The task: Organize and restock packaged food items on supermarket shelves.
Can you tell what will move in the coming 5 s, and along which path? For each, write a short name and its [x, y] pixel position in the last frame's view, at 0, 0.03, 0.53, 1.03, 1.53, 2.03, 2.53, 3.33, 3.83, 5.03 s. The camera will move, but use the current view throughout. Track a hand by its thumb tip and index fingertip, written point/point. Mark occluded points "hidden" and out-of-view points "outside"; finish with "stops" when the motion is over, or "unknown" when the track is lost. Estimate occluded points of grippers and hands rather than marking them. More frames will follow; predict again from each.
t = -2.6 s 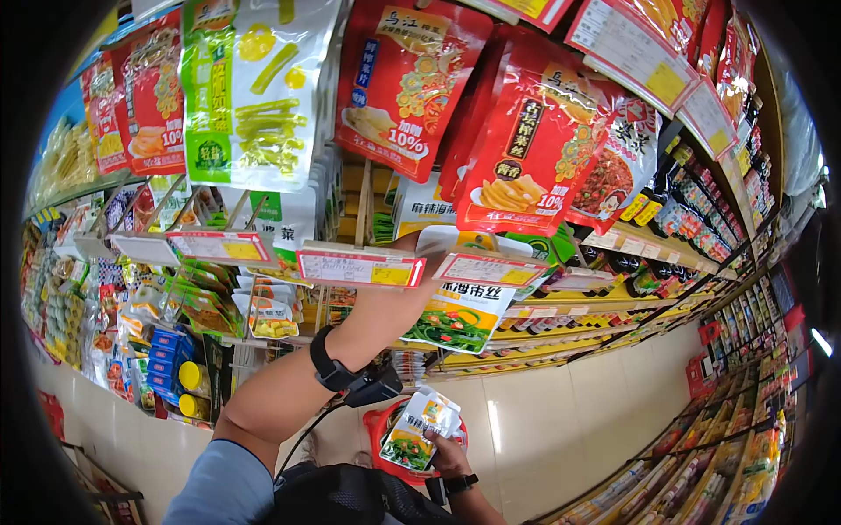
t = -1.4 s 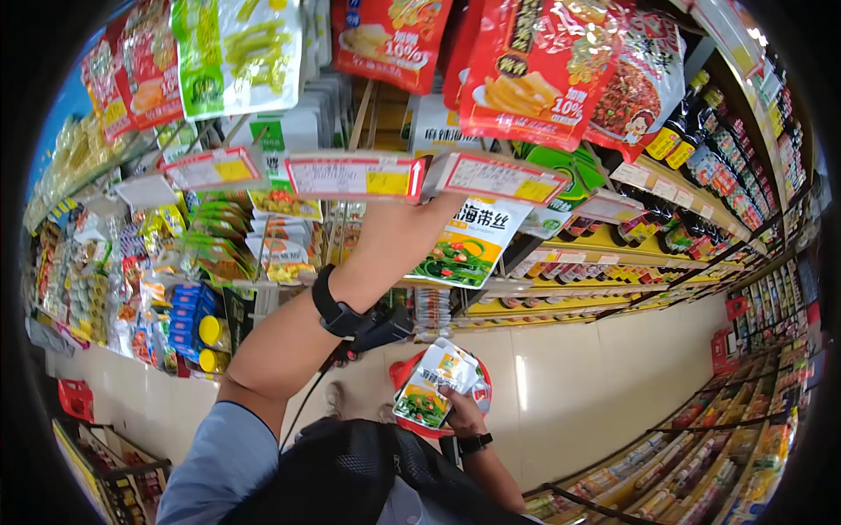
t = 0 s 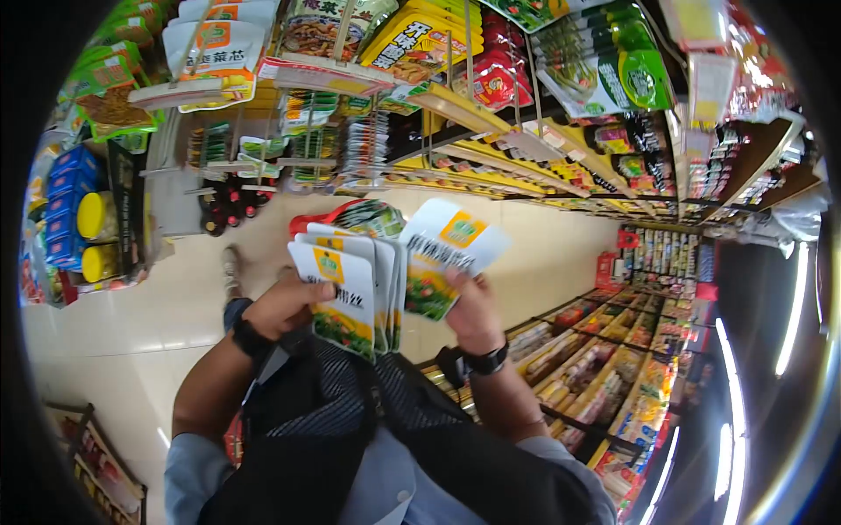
stack of white and yellow kelp packets: [344, 294] [343, 295] [345, 299] [275, 293] [188, 308] [207, 307] [237, 295] [307, 261] [311, 245] [381, 239]
white and yellow kelp packet: [444, 257] [450, 256] [576, 155] [583, 143] [461, 292] [456, 291] [570, 189] [626, 86] [603, 65] [617, 51]
left hand: [332, 289]/[349, 267] [331, 288]/[348, 266] [333, 304]/[348, 270] [260, 305]/[267, 270] [171, 310]/[180, 274] [192, 308]/[200, 271] [221, 298]/[221, 262] [303, 267]/[290, 230] [306, 249]/[301, 217] [379, 244]/[375, 203]
right hand: [443, 272]/[439, 249] [450, 267]/[447, 246] [608, 152]/[594, 135] [622, 142]/[605, 121] [492, 290]/[481, 275] [486, 287]/[476, 271] [600, 191]/[590, 170] [665, 83]/[649, 62] [644, 64]/[638, 46] [599, 181]/[588, 165]

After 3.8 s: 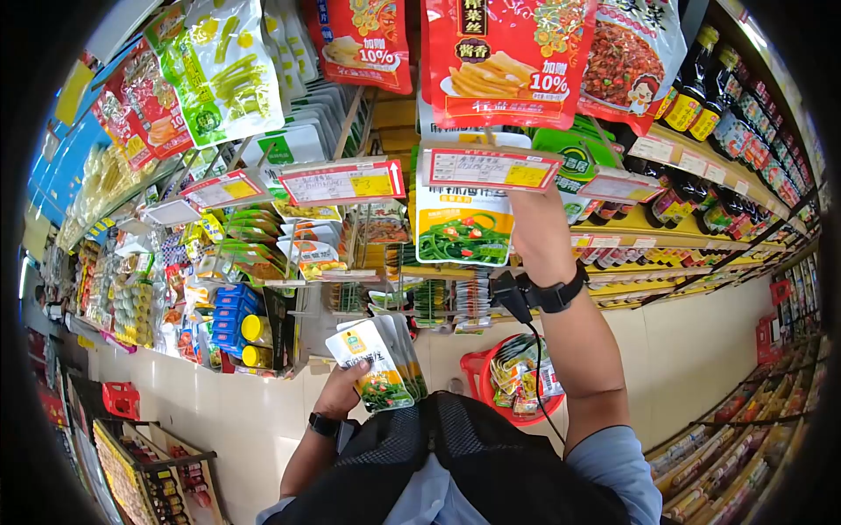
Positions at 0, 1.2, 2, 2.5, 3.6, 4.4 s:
stack of white and yellow kelp packets: [374, 364] [403, 360] [388, 359] [391, 357] [378, 362] [367, 354]
white and yellow kelp packet: [467, 203] [473, 181] hidden hidden hidden hidden
white and yellow kelp packet: hidden [504, 311] [477, 203] [472, 207] [467, 238] [462, 185]
left hand: [367, 364]/[371, 347] [393, 362]/[405, 339] [379, 362]/[382, 339] [381, 359]/[386, 339] [368, 363]/[374, 345] [360, 358]/[367, 333]
right hand: [501, 170]/[490, 158] [521, 291]/[511, 281] [510, 177]/[506, 158] [496, 185]/[493, 162] [506, 197]/[497, 183] [500, 201]/[512, 177]

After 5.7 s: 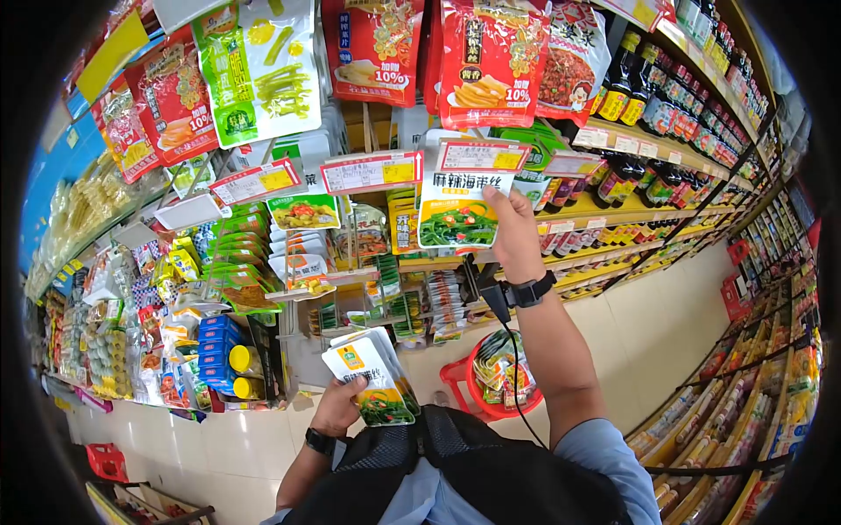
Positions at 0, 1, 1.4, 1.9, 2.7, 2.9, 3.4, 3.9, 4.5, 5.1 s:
stack of white and yellow kelp packets: [372, 377] [371, 357] [375, 353] [365, 366] [371, 362] [369, 360] [381, 335] [357, 365] [360, 360] [368, 361]
white and yellow kelp packet: [463, 190] [441, 173] [441, 173] hidden hidden hidden hidden hidden hidden hidden
white and yellow kelp packet: hidden hidden [440, 316] [465, 221] [448, 177] [448, 175] [448, 175] hidden hidden hidden
white and yellow kelp packet: hidden hidden hidden hidden hidden hidden [442, 332] [458, 223] [452, 201] [458, 214]
left hand: [363, 378]/[364, 360] [362, 355]/[366, 338] [369, 350]/[372, 332] [359, 364]/[360, 346] [367, 361]/[370, 344] [364, 362]/[367, 343] [363, 327]/[376, 323] [339, 352]/[349, 346] [343, 347]/[353, 342] [351, 348]/[362, 344]
right hand: [489, 189]/[478, 184] [416, 354]/[405, 339] [454, 341]/[446, 333] [479, 233]/[474, 219] [465, 187]/[465, 176] [475, 259]/[493, 239] [450, 339]/[442, 332] [476, 219]/[467, 212] [475, 188]/[468, 181] [483, 191]/[476, 184]

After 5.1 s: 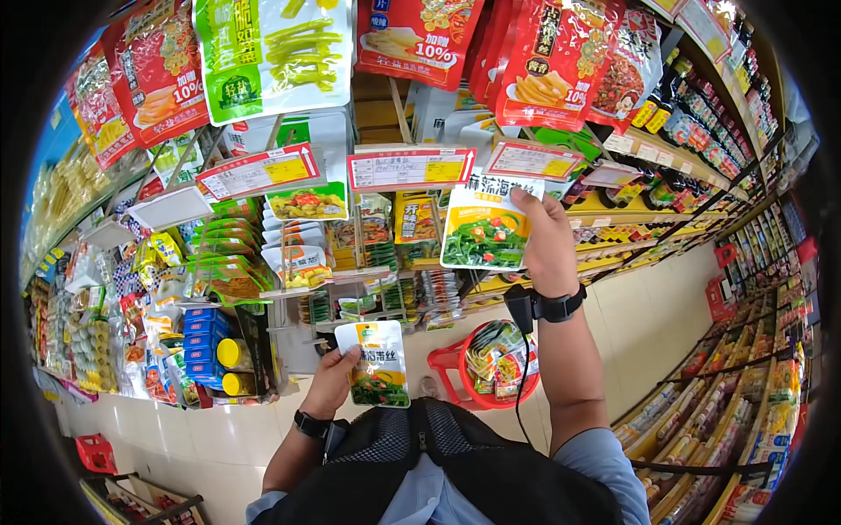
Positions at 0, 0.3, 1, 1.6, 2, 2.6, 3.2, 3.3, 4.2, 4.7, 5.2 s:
white and yellow kelp packet: [490, 217] [485, 205] [481, 211] [483, 214] [483, 218] [480, 223] [479, 225] [479, 224] [476, 217] [486, 226] [474, 172]
right hand: [521, 194]/[512, 185] [513, 180]/[505, 174] [532, 178]/[529, 184] [538, 173]/[529, 165] [535, 174]/[526, 164] [522, 178]/[516, 177] [529, 179]/[519, 191] [530, 177]/[519, 186] [534, 175]/[526, 175] [542, 189]/[537, 186] [510, 168]/[508, 158]

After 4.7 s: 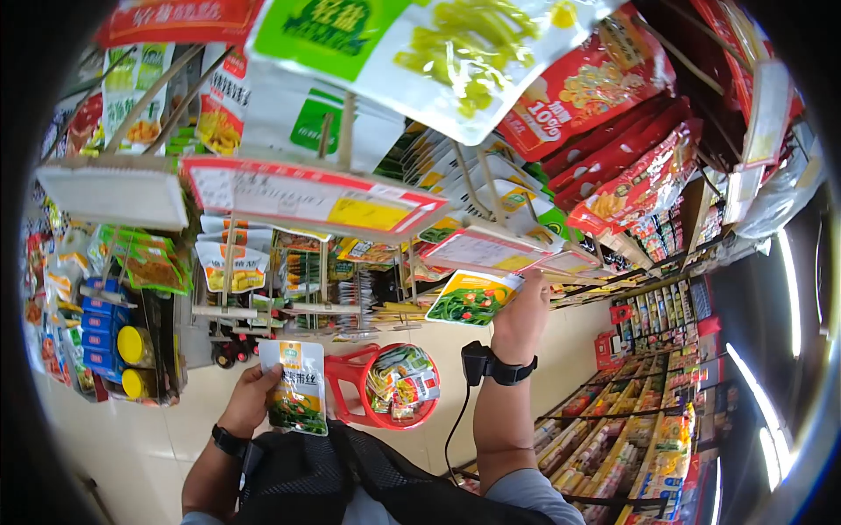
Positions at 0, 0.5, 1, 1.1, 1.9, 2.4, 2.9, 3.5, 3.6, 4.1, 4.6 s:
stack of white and yellow kelp packets: [294, 387] [302, 385] [390, 388] [417, 379] [498, 286] [507, 274] [515, 276] [504, 284] [501, 286] [497, 280] [465, 234]
white and yellow kelp packet: [478, 291] [477, 229] [480, 233] [480, 233] hidden hidden hidden hidden hidden hidden hidden
left hand: [277, 367]/[287, 366] [286, 367]/[296, 364] [385, 379]/[389, 364] [422, 367]/[423, 351] [511, 255]/[510, 241] [513, 254]/[513, 233] [521, 258]/[525, 240] [510, 264]/[510, 248] [508, 262]/[505, 255] [502, 256]/[506, 246] [464, 213]/[465, 203]
right hand: [535, 266]/[527, 260] [507, 233]/[507, 222] [447, 387]/[437, 387] [446, 393]/[437, 394] [458, 380]/[451, 382] [446, 371]/[440, 371] [452, 362]/[447, 364] stops

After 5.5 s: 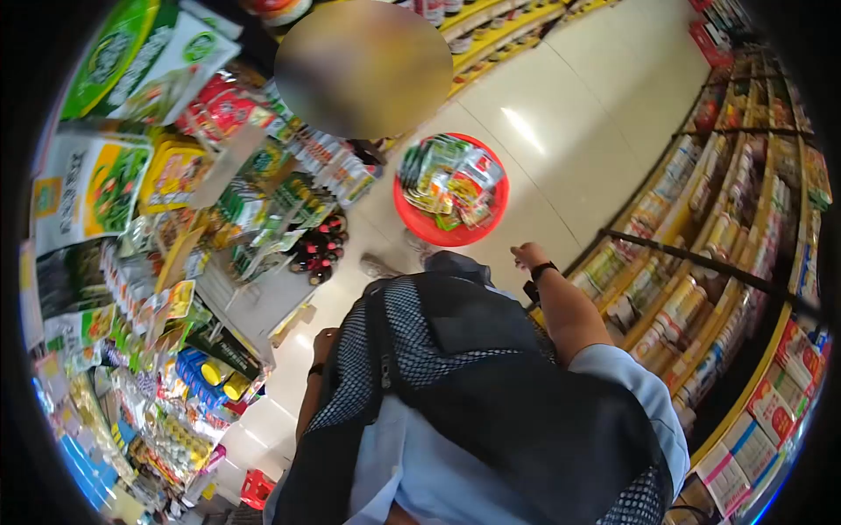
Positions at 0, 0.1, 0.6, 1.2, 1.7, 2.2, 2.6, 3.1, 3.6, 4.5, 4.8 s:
stack of white and red vegetable packets: [476, 177] [476, 177] [476, 177] [474, 177] [477, 191] [390, 239] [301, 303] [283, 358] [252, 386] [253, 376] [242, 379]
white and red vegetable packet: hidden hidden hidden hidden hidden hidden hidden hidden [210, 350] [182, 367] [206, 353]
left hand: [339, 331]/[338, 333] [341, 330]/[340, 332] [328, 295]/[327, 295] [340, 327]/[339, 326] [337, 311]/[335, 311] [367, 258]/[363, 241] [303, 317]/[305, 298] [281, 361]/[281, 344] [250, 390]/[244, 373] [244, 380]/[240, 364] [224, 385]/[226, 367]
right hand: [513, 250]/[519, 260] [511, 245]/[514, 256] [462, 204]/[477, 203] [475, 180]/[490, 187] [475, 202]/[479, 204] [399, 252]/[391, 235] [315, 306]/[311, 293] [280, 346]/[281, 338] [219, 359]/[210, 344] [178, 367]/[176, 353] [202, 351]/[199, 333]

